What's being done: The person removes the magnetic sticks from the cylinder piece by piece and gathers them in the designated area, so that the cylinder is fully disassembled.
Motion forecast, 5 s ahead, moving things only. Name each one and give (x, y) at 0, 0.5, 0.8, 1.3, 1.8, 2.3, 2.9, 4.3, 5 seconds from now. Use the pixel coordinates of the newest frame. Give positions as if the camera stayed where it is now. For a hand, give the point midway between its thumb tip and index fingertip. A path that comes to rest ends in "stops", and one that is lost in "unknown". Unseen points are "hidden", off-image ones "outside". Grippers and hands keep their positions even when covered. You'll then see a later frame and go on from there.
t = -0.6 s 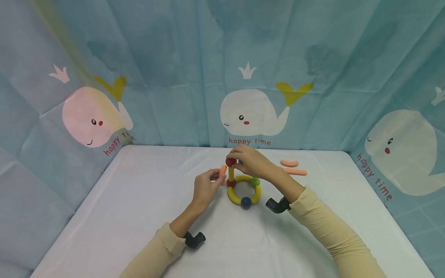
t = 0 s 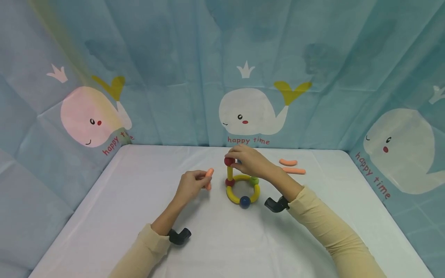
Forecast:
curved salmon-pink magnetic stick: (209, 176) (176, 186) (161, 193) (155, 195) stops
left hand: (206, 178) (171, 187) (154, 192) (149, 194) (147, 191) (170, 174) (218, 156) (226, 159) (226, 159)
right hand: (224, 164) (224, 163) (224, 164) (224, 163) (224, 163) (226, 159) (234, 153) (232, 155) (233, 157)

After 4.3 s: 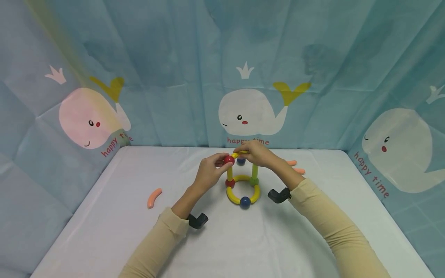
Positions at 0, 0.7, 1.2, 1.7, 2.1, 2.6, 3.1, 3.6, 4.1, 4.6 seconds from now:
curved yellow magnetic stick: (237, 154) (241, 160) (248, 163) (249, 163) (249, 163) (249, 163) (249, 163) (249, 165) (250, 168) (252, 171)
left hand: (227, 160) (227, 160) (227, 160) (227, 159) (225, 157) (227, 159) (247, 178) (247, 176) (247, 172) (249, 173)
right hand: (232, 155) (233, 158) (235, 159) (241, 160) (246, 159) (249, 161) (252, 160) stops

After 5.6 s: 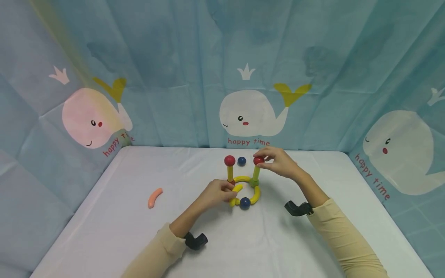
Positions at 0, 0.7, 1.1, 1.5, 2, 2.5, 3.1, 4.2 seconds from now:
curved yellow magnetic stick: (236, 192) (189, 190) (173, 190) (168, 194) (165, 196) (163, 198) hidden (163, 197)
left hand: (232, 194) (185, 190) (168, 191) (162, 195) (159, 197) (161, 195) (195, 182) (229, 169)
right hand: (251, 162) (252, 162) (251, 162) (251, 162) (252, 162) (251, 162) (250, 162) (233, 157)

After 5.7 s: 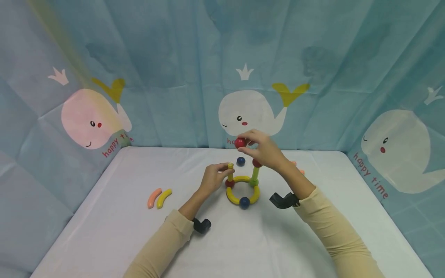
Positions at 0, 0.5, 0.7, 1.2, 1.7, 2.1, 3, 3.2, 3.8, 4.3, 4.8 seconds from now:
red magnetic ball: (240, 143) (263, 141) (262, 147) (252, 159) (250, 161) stops
left hand: (229, 169) (229, 169) (229, 169) (229, 168) (230, 168) (230, 169) (229, 167) (229, 166) (243, 167) (250, 170) (253, 170)
right hand: (234, 144) (257, 141) (257, 147) (249, 158) (245, 160) (245, 160) (254, 157) (257, 156) (258, 153) (253, 161) (252, 163)

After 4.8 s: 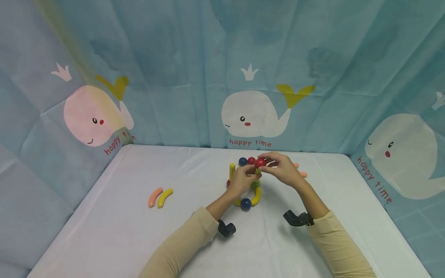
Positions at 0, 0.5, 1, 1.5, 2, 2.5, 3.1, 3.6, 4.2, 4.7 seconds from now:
red magnetic ball: (260, 163) (261, 164) (260, 159) (264, 160) (269, 154) (264, 157) (261, 160) stops
right hand: (255, 164) (256, 165) (255, 161) (259, 161) (264, 154) (259, 156) (257, 160) (256, 160) (256, 159) (258, 154)

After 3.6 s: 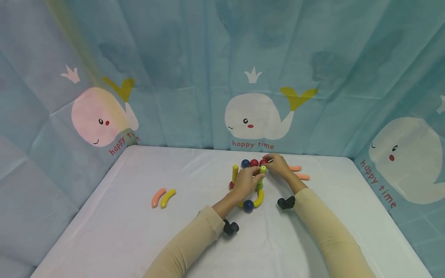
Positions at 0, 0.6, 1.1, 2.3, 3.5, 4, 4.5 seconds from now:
left hand: (260, 173) (260, 173) (259, 170) (229, 171) (233, 186) stops
right hand: (259, 162) (259, 161) (261, 156) (234, 163) (230, 172) stops

